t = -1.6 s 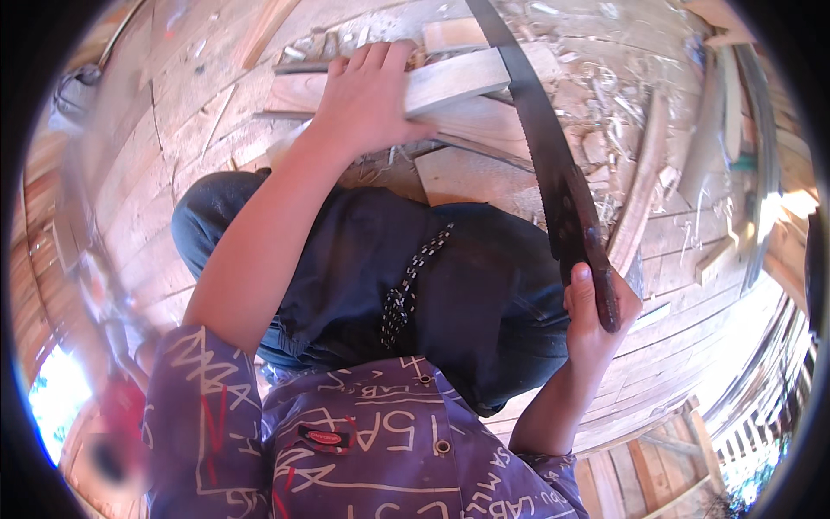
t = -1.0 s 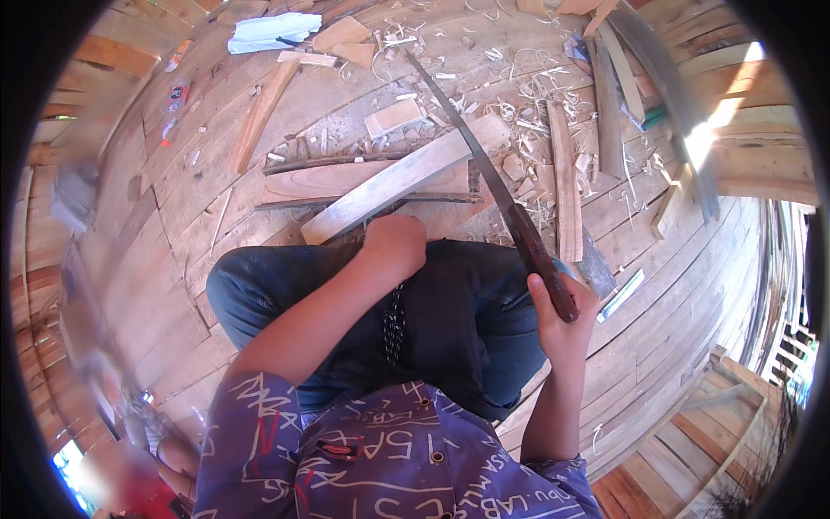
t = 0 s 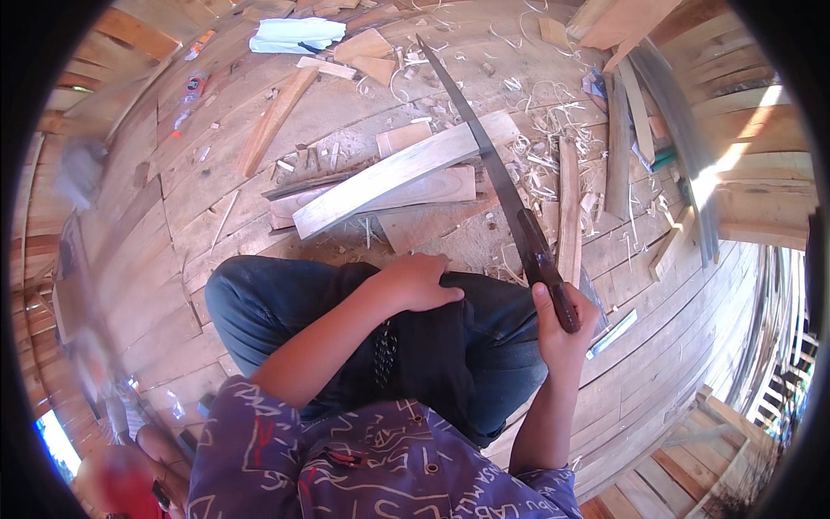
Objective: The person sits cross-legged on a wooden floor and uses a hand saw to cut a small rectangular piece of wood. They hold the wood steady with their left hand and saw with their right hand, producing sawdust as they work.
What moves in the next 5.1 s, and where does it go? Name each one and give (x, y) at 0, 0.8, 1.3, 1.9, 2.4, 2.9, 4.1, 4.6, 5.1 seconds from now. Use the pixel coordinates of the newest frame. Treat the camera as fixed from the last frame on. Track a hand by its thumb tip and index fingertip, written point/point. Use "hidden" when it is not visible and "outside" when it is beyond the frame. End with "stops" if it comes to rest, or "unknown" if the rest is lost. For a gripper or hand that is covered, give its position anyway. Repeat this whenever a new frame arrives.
hand saw with dark handle: (506, 192) (498, 201) (501, 213) (471, 207) (441, 210) (429, 203) (432, 200) (443, 206) (446, 205)
pale rectangular wood piece: (405, 169) (405, 169) (405, 169) (382, 200) (367, 203) (359, 191) (356, 188) (361, 183) (361, 181)
reddish plank with bark edges: (389, 193) (368, 178) (368, 189) stops
left hand: (449, 286)/(435, 257) (346, 176)/(350, 159) (349, 186)/(370, 164) (359, 231)/(364, 181) (355, 235)/(342, 189) (389, 200)/(372, 175) (393, 202)/(377, 176) (392, 196)/(376, 173) (388, 191)/(373, 163)
right hand: (537, 284)/(546, 312) (536, 288)/(542, 310) (536, 300)/(545, 319) (510, 288)/(518, 309) (481, 291)/(493, 310) (471, 281)/(480, 297) (473, 271)/(483, 292) (480, 272)/(497, 295) (481, 268)/(496, 285)

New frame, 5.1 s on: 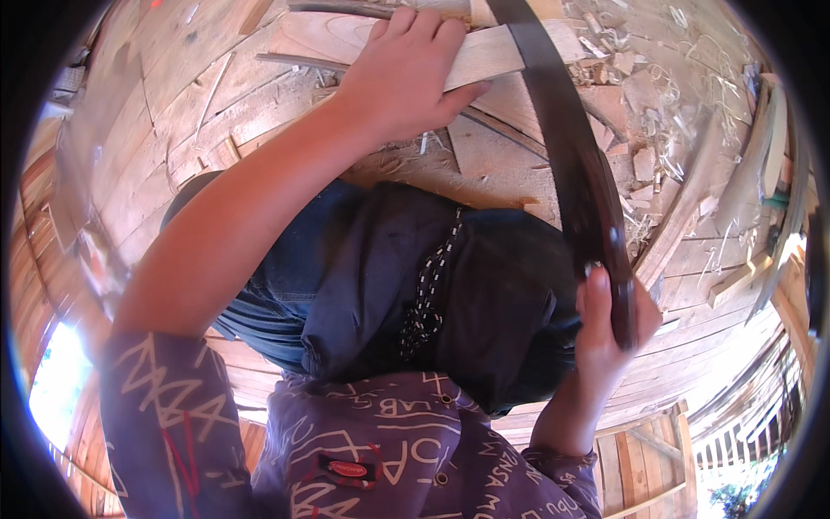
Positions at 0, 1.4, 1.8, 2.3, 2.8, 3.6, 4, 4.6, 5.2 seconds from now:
hand saw with dark handle: (571, 143) (585, 157) (575, 146) (572, 155) (576, 153) (565, 122) (584, 155) (566, 120) (578, 131)
pale rectangular wood piece: (441, 67) (436, 56) (440, 65) (440, 64) (433, 58) (439, 56) (437, 57) stops
left hand: (475, 81)/(456, 27) (469, 64)/(446, 21) (475, 73)/(456, 25) (473, 77)/(449, 35) (471, 72)/(447, 30) (478, 72)/(453, 30) (476, 70)/(450, 30) (476, 65)/(452, 20) (466, 60)/(442, 16)
right hand: (593, 281)/(595, 297) (616, 339)/(612, 332) (606, 328)/(606, 329) (598, 329)/(602, 333) (605, 339)/(604, 348) (598, 289)/(597, 298) (616, 321)/(614, 320) (599, 267)/(601, 287) (625, 292)/(618, 306)

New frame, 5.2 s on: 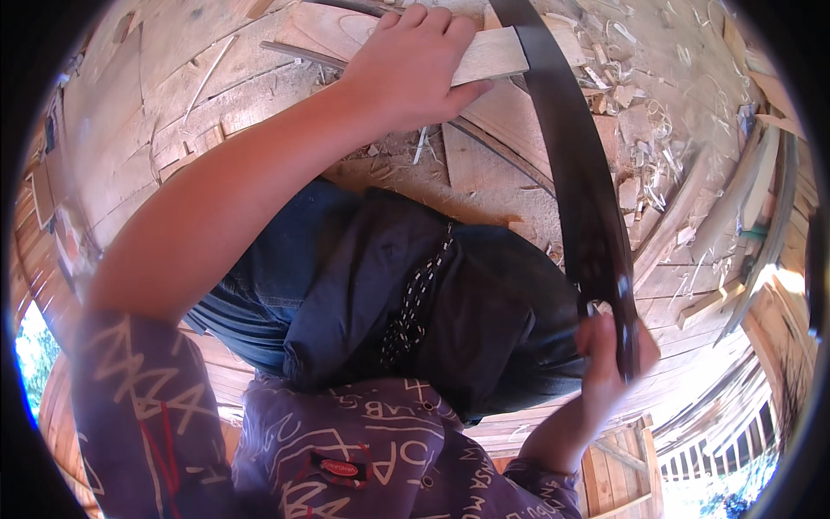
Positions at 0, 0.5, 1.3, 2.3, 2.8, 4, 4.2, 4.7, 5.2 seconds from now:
hand saw with dark handle: (577, 162) (578, 169) (574, 145) (582, 163) (579, 154) (617, 212) (663, 240) (688, 395) (720, 437)
pale rectangular wood piece: (447, 65) (447, 70) (449, 58) (451, 57) (447, 49) (436, 57) (425, 59) outside (99, 237)
left hand: (481, 79)/(464, 31) (484, 84)/(473, 31) (482, 77)/(468, 26) (485, 74)/(473, 21) (484, 72)/(470, 21) (487, 76)/(471, 25) (482, 75)/(464, 29) (434, 34)/outside (222, 253)/(59, 141)
right hand: (606, 316)/(596, 327) (605, 335)/(597, 341) (595, 282)/(588, 299) (605, 293)/(599, 307) (602, 302)/(596, 310) (624, 403)/(605, 394) (622, 426)/(602, 411) (602, 477)/(580, 470) (602, 467)/(579, 457)

